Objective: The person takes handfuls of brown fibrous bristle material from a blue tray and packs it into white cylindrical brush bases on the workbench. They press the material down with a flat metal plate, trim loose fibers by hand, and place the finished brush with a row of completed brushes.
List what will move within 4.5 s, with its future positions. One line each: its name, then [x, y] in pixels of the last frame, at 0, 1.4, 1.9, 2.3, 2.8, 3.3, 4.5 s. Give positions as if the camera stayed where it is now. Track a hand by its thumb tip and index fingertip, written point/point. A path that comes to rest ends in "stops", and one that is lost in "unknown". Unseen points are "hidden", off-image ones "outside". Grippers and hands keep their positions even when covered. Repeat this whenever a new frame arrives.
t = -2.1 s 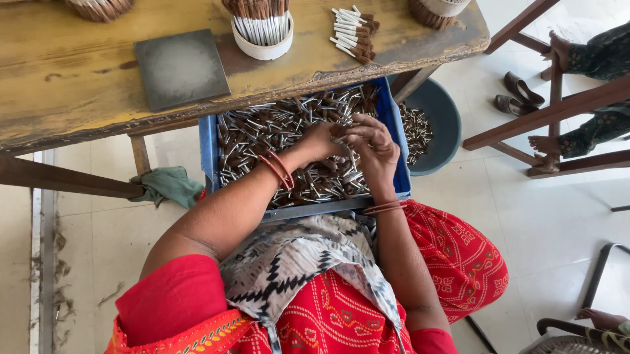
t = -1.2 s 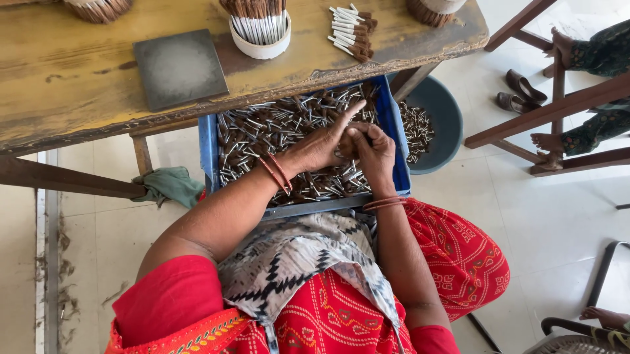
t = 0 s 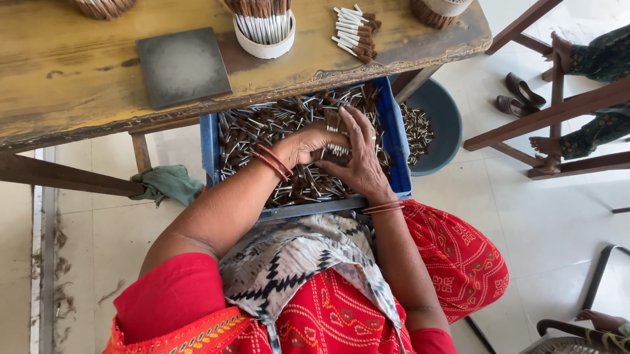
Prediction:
bunch of brown bristle tufts: [336, 136] [334, 124] [328, 119] [327, 117] [336, 133] [334, 138] [332, 120]
left hand: [350, 144]/[357, 135] [349, 130]/[348, 121] [344, 124]/[343, 118] [343, 121]/[340, 117] [350, 149]/[359, 133] [347, 158]/[354, 138] [346, 119]/[350, 115]
right hand: [321, 166]/[342, 110] [356, 129]/[356, 119] [367, 126]/[371, 119] [353, 133]/[360, 120] [318, 166]/[348, 108] [321, 166]/[334, 113] [345, 139]/[347, 128]

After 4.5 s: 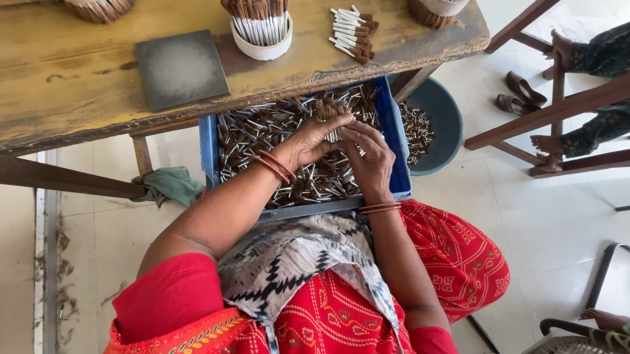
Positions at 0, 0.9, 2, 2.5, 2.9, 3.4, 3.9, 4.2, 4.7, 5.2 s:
blue plastic tray: [304, 150] [304, 150] [304, 150] [304, 150] [304, 150] [304, 150] [294, 142] [299, 146] stops
bunch of brown bristle tufts: [331, 120] [337, 124] [341, 74] [254, 24] hidden hidden hidden hidden hidden hidden
bunch of brown bristle tufts: hidden hidden hidden hidden hidden hidden hidden hidden [329, 134] [320, 115]
left hand: [345, 118]/[348, 115] [344, 139]/[344, 124] [267, 58]/outside [260, 53]/outside [260, 63]/outside [264, 84]/[274, 25] [310, 165]/[359, 147] [330, 142]/[347, 142] [339, 154]/[335, 142] [332, 110]/[341, 120]
right hand: [343, 139]/[345, 128] [335, 157]/[347, 129] [340, 31]/[336, 47] [255, 14]/[244, 12] [229, 38]/outside [438, 98]/[424, 109] [390, 132]/[385, 135] [392, 137]/[387, 142] [361, 136]/[385, 92] [332, 135]/[334, 120]

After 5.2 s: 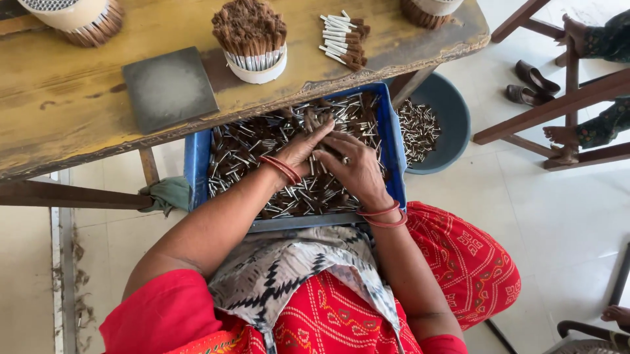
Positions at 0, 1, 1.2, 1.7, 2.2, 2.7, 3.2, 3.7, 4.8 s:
bunch of brown bristle tufts: [315, 130] [337, 136] [337, 142] [334, 133] [322, 137] [327, 135] [334, 135] [323, 140] [318, 128]
left hand: [327, 124]/[338, 132] [344, 162]/[334, 125] [342, 163]/[338, 144] [344, 153]/[337, 119] [337, 128]/[337, 126] [341, 154]/[337, 141] [345, 151]/[338, 127] [333, 126]/[337, 122] [327, 117]/[328, 114]
right hand: [327, 151]/[329, 136] [341, 144]/[352, 117] [343, 146]/[343, 134] [346, 138]/[351, 119] [340, 145]/[339, 134] [342, 148]/[342, 133] [348, 134]/[351, 122] [346, 141]/[343, 132] [321, 161]/[306, 147]

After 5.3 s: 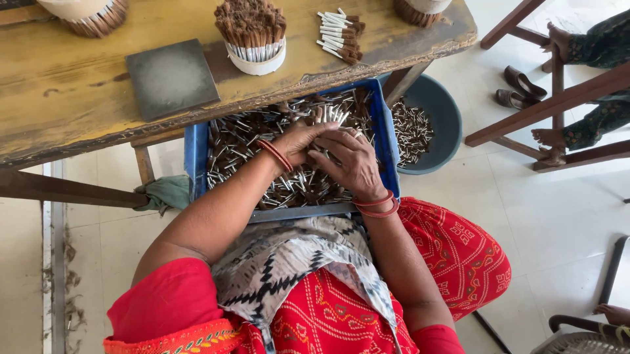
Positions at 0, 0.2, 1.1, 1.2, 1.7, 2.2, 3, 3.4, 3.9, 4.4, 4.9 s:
bunch of brown bristle tufts: [330, 120] [326, 125] [321, 136] [326, 138] [314, 124] [320, 141] [319, 125] [321, 121] [326, 126] [327, 132] [324, 124]
left hand: [333, 123]/[336, 123] [341, 142]/[336, 120] [336, 129]/[337, 119] [340, 147]/[346, 132] [327, 111]/[328, 109] [334, 110]/[345, 117] [334, 130]/[334, 115] [338, 133]/[334, 123] [338, 124]/[337, 105] [339, 152]/[345, 130] [338, 140]/[330, 123]
right hand: [316, 158]/[318, 141] [333, 135]/[346, 106] [313, 156]/[325, 118] [311, 163]/[329, 109] [312, 160]/[330, 108] [336, 137]/[334, 126] [336, 143]/[331, 131] [330, 140]/[330, 130] [347, 131]/[352, 123] [318, 160]/[326, 111] [339, 137]/[336, 123]

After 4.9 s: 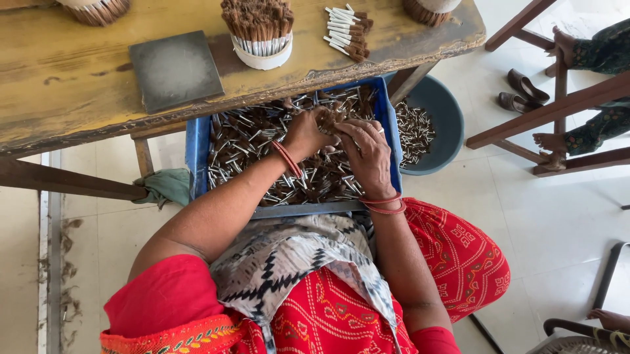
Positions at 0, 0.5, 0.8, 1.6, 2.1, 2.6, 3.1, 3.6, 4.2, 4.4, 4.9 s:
bunch of brown bristle tufts: [327, 121] [328, 120] [330, 125] [330, 131] [330, 125] [323, 119] [325, 120] [331, 136] [331, 127] [333, 124] [331, 121]
left hand: [340, 138]/[333, 120] [340, 135]/[336, 121] [339, 117]/[343, 108] [338, 150]/[345, 135] [342, 137]/[336, 125] [337, 111]/[339, 106] [332, 107]/[338, 111] [343, 152]/[350, 131] [339, 140]/[333, 124] [341, 140]/[335, 117] [340, 130]/[338, 124]
right hand: [342, 135]/[340, 121] [342, 133]/[341, 118] [356, 128]/[353, 116] [324, 158]/[331, 108] [341, 133]/[342, 114] [343, 129]/[342, 120] [346, 136]/[346, 126] [320, 161]/[328, 113] [330, 145]/[331, 127] [338, 137]/[339, 124] [337, 140]/[331, 131]

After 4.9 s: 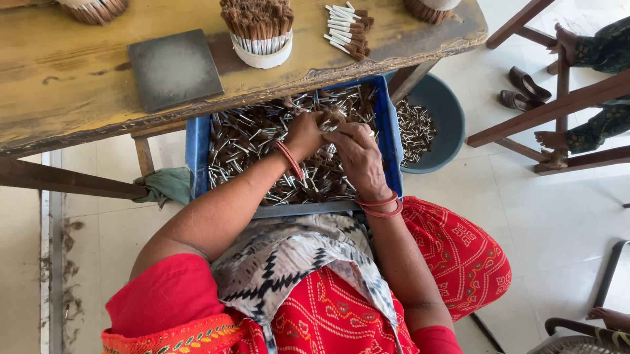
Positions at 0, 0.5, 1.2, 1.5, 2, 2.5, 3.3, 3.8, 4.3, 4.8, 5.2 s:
bunch of brown bristle tufts: [331, 121] [330, 127] [328, 119] [322, 115] [326, 141] [316, 115] [322, 118] [332, 130] [330, 138] [343, 137] [342, 129]
left hand: [340, 129]/[337, 124] [341, 133]/[341, 123] [337, 129]/[336, 118] [337, 118]/[340, 110] [340, 156]/[349, 136] [329, 109]/[332, 109] [338, 124]/[337, 111] [347, 149]/[356, 130] [344, 153]/[351, 131] [347, 151]/[351, 128] [352, 150]/[352, 110]
right hand: [337, 140]/[331, 131] [332, 139]/[335, 122] [332, 144]/[331, 132] [334, 138]/[338, 126] [322, 159]/[319, 118] [327, 146]/[316, 136] [324, 145]/[331, 122] [321, 158]/[334, 109] [316, 160]/[327, 110] [355, 127]/[354, 121] [356, 126]/[358, 113]

